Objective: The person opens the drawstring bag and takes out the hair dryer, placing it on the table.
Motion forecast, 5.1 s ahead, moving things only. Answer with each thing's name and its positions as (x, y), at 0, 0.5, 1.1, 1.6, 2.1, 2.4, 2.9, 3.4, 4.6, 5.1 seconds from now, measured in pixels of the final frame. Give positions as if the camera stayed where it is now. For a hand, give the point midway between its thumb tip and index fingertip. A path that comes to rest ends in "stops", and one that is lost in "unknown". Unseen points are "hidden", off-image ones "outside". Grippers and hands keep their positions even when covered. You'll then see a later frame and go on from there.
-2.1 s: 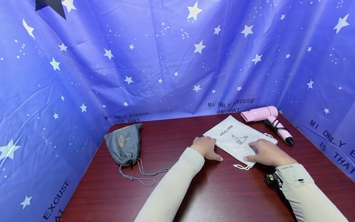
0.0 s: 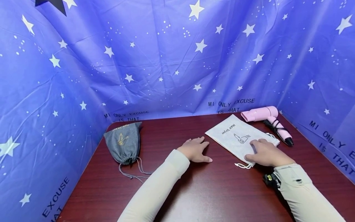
left hand: (215, 151) (203, 154) (185, 161) (173, 155) (164, 146) (156, 141) (148, 138) (139, 136) (124, 136) (126, 139)
right hand: (253, 152) (242, 153) (223, 156) (210, 155) (197, 154) (189, 155) (177, 154) (167, 155) (136, 153) (132, 158)

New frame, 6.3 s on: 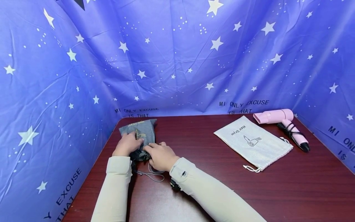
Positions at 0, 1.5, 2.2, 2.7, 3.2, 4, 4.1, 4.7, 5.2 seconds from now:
gray drawstring bag: (139, 138) (154, 140) (162, 142) (167, 144) (172, 145) (179, 149) stops
left hand: (142, 136) (157, 139) (165, 139) (171, 141) (176, 143) (184, 147) (184, 147) (186, 162) (188, 172)
right hand: (151, 155) (166, 159) (175, 161) (180, 163) (185, 166) (195, 170) (198, 170) stops

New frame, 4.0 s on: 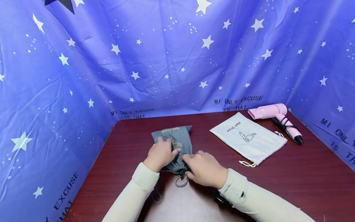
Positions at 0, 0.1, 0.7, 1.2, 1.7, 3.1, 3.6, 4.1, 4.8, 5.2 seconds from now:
gray drawstring bag: (174, 148) (175, 148) (175, 147) (174, 145) (175, 142) (174, 137) stops
left hand: (179, 146) (180, 146) (181, 160) (183, 170) (182, 162) (181, 149) (181, 152) (182, 153) (179, 152) (177, 152)
right hand: (191, 168) (193, 168) (195, 166) (194, 168) (193, 162) (192, 147) (195, 150) (196, 151) (195, 148) (196, 147)

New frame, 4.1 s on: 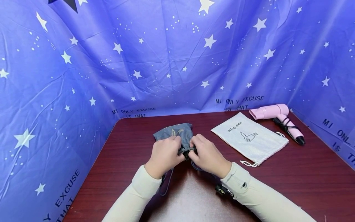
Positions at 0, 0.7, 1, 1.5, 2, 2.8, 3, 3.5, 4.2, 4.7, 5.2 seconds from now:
left hand: (183, 152) (180, 152) (179, 152) (178, 152) (178, 152) (177, 153) (176, 153) (176, 153) stops
right hand: (197, 150) (197, 148) (197, 146) (198, 146) (200, 145) (202, 144) (202, 144) stops

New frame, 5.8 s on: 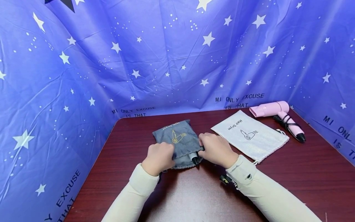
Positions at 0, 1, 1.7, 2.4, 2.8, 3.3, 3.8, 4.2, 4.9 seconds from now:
gray drawstring bag: (177, 141) (178, 141) (178, 143) (176, 146) (176, 148) stops
left hand: (175, 161) (171, 163) (175, 169) (179, 176) (178, 158) (167, 138) (166, 135) (163, 137) (162, 140)
right hand: (207, 150) (212, 150) (208, 154) (206, 156) (199, 154) (204, 156) (204, 158) (205, 158) (204, 155)

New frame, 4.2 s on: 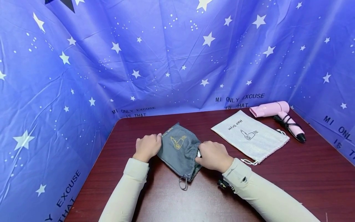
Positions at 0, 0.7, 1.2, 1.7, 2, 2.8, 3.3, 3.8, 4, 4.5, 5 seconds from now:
white hair dryer: (199, 154) (199, 153) (199, 155) (198, 153) (198, 153) (201, 151) (204, 154) (206, 155) (207, 155) (209, 157) (209, 158)
right hand: (205, 158) (204, 155) (203, 153) (203, 151) (204, 149) (205, 152) (210, 158) (214, 159) (215, 160) (217, 160) (215, 162)

